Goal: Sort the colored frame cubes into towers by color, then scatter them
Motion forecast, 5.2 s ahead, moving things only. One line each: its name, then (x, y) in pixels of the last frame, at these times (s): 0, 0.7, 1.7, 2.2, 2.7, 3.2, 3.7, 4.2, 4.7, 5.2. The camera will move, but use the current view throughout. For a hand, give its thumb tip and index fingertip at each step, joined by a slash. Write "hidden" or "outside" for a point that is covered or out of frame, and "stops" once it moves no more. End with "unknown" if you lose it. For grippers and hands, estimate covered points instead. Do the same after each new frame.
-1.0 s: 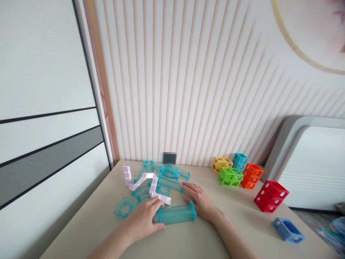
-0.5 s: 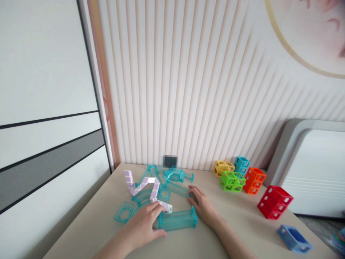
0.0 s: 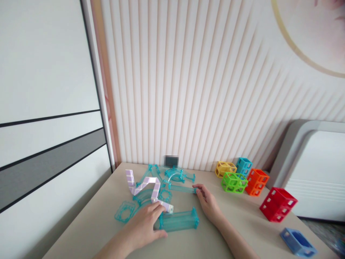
teal straight track piece: (182, 189) (183, 190) (185, 202) (181, 214) (179, 215) (180, 214) (180, 212) (178, 215) stops
left hand: (164, 238)/(167, 214) (164, 238)/(168, 213) (163, 239)/(167, 203) (164, 238)/(168, 208) (163, 232)/(165, 198) (163, 228)/(167, 201) (165, 227)/(167, 200) (164, 228)/(166, 202) (163, 228)/(165, 211) (159, 233)/(167, 209)
right hand: (197, 189)/(193, 188) (198, 186)/(194, 188) (207, 204)/(200, 200) (205, 213)/(198, 211) (202, 216)/(196, 214) (198, 219)/(194, 216) (199, 215)/(195, 214) (195, 219)/(192, 216) (193, 225)/(190, 205) (194, 224)/(190, 206)

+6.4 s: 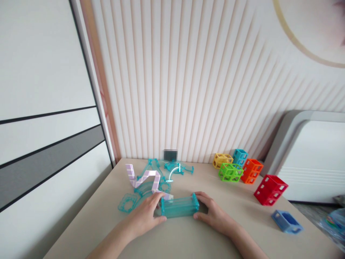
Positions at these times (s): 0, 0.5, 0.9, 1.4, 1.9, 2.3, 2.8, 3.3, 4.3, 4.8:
left hand: (162, 219)/(166, 199) (162, 219)/(166, 199) (163, 220)/(164, 201) (165, 218)/(164, 204) (164, 217)/(163, 205) stops

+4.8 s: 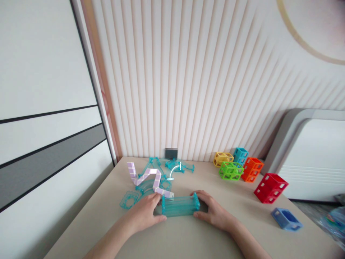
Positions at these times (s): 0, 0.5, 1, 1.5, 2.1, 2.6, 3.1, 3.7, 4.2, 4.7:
teal straight track piece: (148, 166) (148, 166) (148, 166) (148, 166) (148, 166) (148, 166) (148, 166) (148, 166) (153, 161) (158, 147)
left hand: (164, 218)/(163, 204) (164, 219)/(163, 204) (163, 219)/(163, 205) (144, 200)/(146, 190) (135, 223)/(143, 208) (128, 162)/(130, 160) (147, 160)/(146, 155) (154, 166)/(153, 161) (154, 160)/(152, 156) (154, 148)/(157, 145)
right hand: (194, 215)/(190, 198) (194, 216)/(190, 198) (194, 217)/(190, 198) (195, 219)/(190, 199) (195, 217)/(190, 200) (195, 217)/(190, 201) (196, 218)/(190, 200) (197, 220)/(190, 202) stops

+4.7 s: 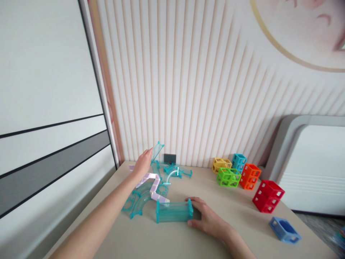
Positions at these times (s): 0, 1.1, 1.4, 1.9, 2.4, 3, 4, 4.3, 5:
teal straight track piece: (156, 153) (177, 202) (175, 203) stops
left hand: (152, 154)/(155, 150) (161, 204)/(164, 189) (160, 206)/(163, 193) (161, 211)/(162, 192) (162, 213)/(161, 192) (161, 217)/(160, 197) (160, 216)/(160, 199) (160, 211)/(159, 199) (159, 216)/(160, 198)
right hand: (189, 227)/(184, 205) (189, 206)/(186, 193) (187, 205)/(185, 193) (188, 215)/(187, 192) (188, 215)/(186, 196) (187, 218)/(185, 198) (189, 212)/(186, 196) (187, 218)/(185, 198) (187, 221)/(190, 210)

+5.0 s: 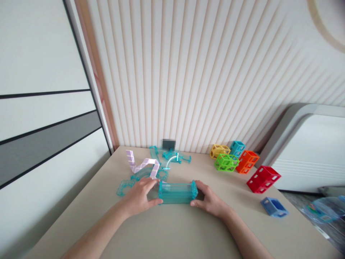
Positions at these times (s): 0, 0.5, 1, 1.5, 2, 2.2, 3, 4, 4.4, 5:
teal straight track base piece: (177, 198) (177, 198) (177, 198) (178, 198) (178, 198) (178, 197) (181, 195) (202, 175) (205, 171) (205, 170)
teal straight track piece: (177, 194) (177, 194) (177, 194) (178, 194) (178, 193) (178, 193) (181, 190) (202, 173) (205, 168) (205, 167)
teal straight track piece: (177, 189) (178, 189) (178, 189) (179, 190) (178, 189) (178, 189) (182, 187) (203, 169) (206, 166) (206, 165)
left hand: (161, 200)/(161, 183) (160, 202)/(160, 189) (162, 201)/(161, 188) (163, 201)/(161, 188) (159, 205)/(159, 193) (160, 205)/(158, 195) (160, 205)/(159, 192) (172, 185)/(171, 186) (187, 171)/(189, 161) (184, 175)/(185, 168)
right hand: (189, 204)/(191, 194) (193, 203)/(189, 182) (191, 200)/(188, 186) (190, 205)/(191, 193) (191, 206)/(187, 192) (191, 206)/(187, 190) (193, 200)/(190, 187) (211, 182)/(211, 174) (215, 178)/(215, 173) (215, 180)/(222, 168)

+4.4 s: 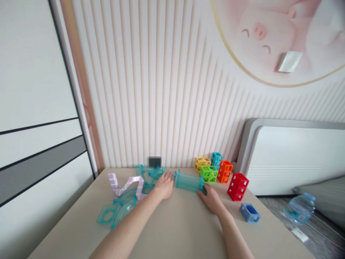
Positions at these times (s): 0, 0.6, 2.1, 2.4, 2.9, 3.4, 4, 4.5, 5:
teal straight track base piece: (189, 185) (190, 184) (186, 171) (184, 168) stops
teal straight track piece: (189, 182) (189, 181) (186, 168) (184, 166) stops
teal straight track piece: (190, 179) (190, 178) (186, 166) (185, 164) stops
narrow teal straight track piece: (169, 173) (166, 177) (166, 180) (166, 180) (166, 180) (166, 180) (166, 180) (167, 181) (169, 177)
left hand: (172, 187)/(174, 177) (169, 192)/(171, 185) (165, 211)/(167, 213) (166, 210)/(167, 213) (166, 210)/(168, 212) (166, 211)/(168, 212) (166, 211)/(167, 214) (162, 209)/(163, 209) (160, 209)/(162, 208)
right hand: (199, 191)/(199, 186) (198, 193)/(204, 180) (178, 175)/(197, 171) (177, 172)/(194, 167) (176, 169)/(193, 166) (178, 164)/(195, 163) (173, 179)/(178, 170) (170, 192)/(170, 187) (174, 187)/(171, 183)

